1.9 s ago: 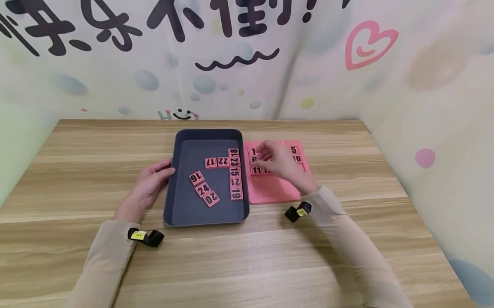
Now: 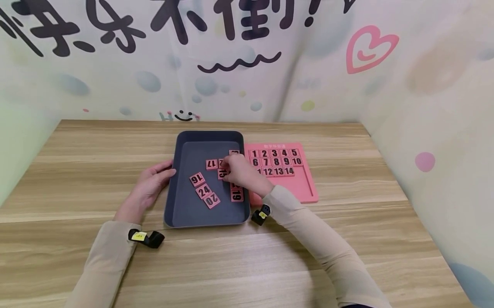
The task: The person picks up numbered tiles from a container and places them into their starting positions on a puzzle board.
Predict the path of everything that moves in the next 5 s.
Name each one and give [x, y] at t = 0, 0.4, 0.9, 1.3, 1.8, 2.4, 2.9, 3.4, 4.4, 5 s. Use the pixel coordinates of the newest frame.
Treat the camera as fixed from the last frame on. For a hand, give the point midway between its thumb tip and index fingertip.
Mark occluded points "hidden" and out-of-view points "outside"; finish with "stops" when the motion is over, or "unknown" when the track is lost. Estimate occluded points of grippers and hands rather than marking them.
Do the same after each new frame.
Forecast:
pink number 15 tile: [223, 175] [223, 174] [222, 174] [232, 170] [261, 173] [289, 185] [294, 186] [294, 184] [300, 170] [300, 169]
right hand: [220, 174] [222, 175] [222, 175] [232, 170] [262, 175] [289, 187] [294, 187] [294, 187] [302, 170] [302, 171]

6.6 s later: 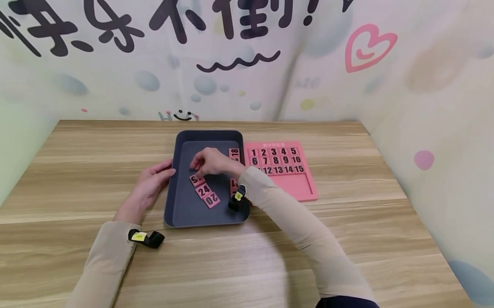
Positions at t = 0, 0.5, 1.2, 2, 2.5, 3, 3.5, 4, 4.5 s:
pink number 16 tile: [197, 179] [196, 177] [213, 164] [264, 184] [265, 186] [264, 185] [265, 183] stops
right hand: [193, 173] [195, 178] [215, 166] [264, 186] [262, 186] [262, 186] [262, 185] [265, 184] [266, 183]

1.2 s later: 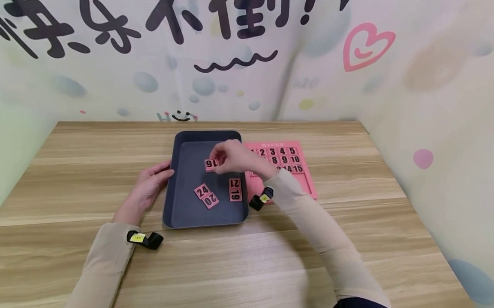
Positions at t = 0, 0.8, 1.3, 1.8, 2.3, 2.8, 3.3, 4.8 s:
pink number 16 tile: [211, 164] [263, 184] [263, 186] [263, 185] [263, 183] [264, 184] [266, 182] [257, 181]
right hand: [213, 166] [262, 186] [261, 187] [260, 186] [261, 185] [264, 184] [264, 183] [258, 176]

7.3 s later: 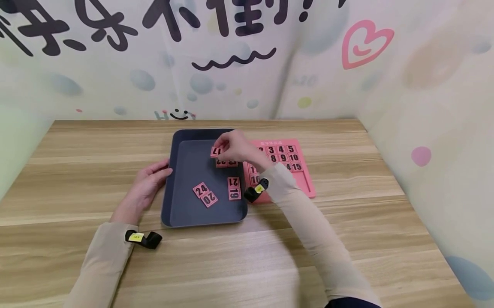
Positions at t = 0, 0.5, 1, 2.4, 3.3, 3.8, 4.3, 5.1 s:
pink number 17 tile: [217, 152] [261, 162] [272, 180] [271, 182] [266, 178] [266, 178] hidden hidden
right hand: [216, 154] [258, 166] [271, 184] [274, 186] [262, 166] [224, 144] [221, 145] [228, 144]

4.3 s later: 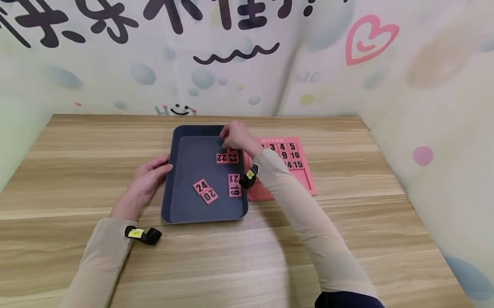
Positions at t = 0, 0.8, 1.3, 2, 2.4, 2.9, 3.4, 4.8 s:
pink number 18 tile: [231, 149] hidden hidden [210, 150] [210, 149] [209, 149] [211, 147] [264, 159]
right hand: [221, 142] [229, 141] [219, 144] [207, 143] [208, 148] [206, 148] [209, 146] [260, 160]

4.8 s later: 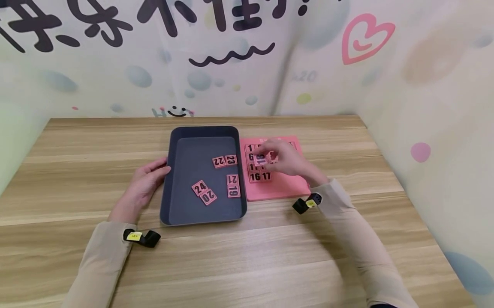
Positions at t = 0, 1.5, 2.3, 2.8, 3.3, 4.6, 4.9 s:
pink number 18 tile: [261, 159] [277, 176] stops
pink number 19 tile: [233, 192] [233, 192] [233, 192] [233, 192] [232, 192] [218, 186] [217, 183]
right hand: [258, 160] [281, 180] [272, 171] [232, 179] [224, 189] [215, 186] [216, 184]

